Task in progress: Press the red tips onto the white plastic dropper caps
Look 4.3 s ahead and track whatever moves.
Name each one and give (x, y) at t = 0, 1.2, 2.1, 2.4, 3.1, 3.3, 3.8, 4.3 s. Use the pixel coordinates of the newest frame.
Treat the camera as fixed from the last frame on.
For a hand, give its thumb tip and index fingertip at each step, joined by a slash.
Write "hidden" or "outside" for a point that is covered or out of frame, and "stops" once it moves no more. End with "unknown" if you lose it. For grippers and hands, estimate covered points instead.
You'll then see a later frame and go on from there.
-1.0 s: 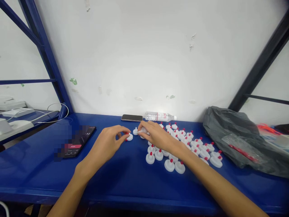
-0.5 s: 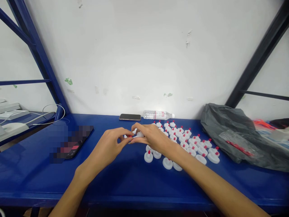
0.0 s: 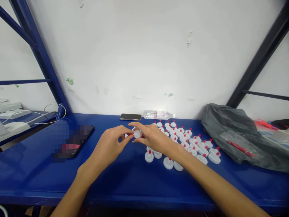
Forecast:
white plastic dropper cap: (138, 134) (134, 138) (164, 134) (164, 136) (165, 138) (165, 138) (164, 139) hidden
small red tip: (133, 136) hidden hidden hidden hidden hidden (164, 135) hidden
left hand: (131, 135)/(134, 136) (137, 138)/(140, 130) (121, 143)/(123, 136) (123, 144)/(125, 138) (120, 142)/(123, 146) (120, 142)/(122, 147) (119, 142)/(122, 145) (124, 139)/(125, 143)
right hand: (134, 142)/(128, 126) (125, 148)/(123, 133) (159, 132)/(162, 133) (161, 135)/(162, 136) (161, 137)/(164, 136) (163, 137)/(163, 136) (158, 131)/(159, 133) (140, 134)/(143, 141)

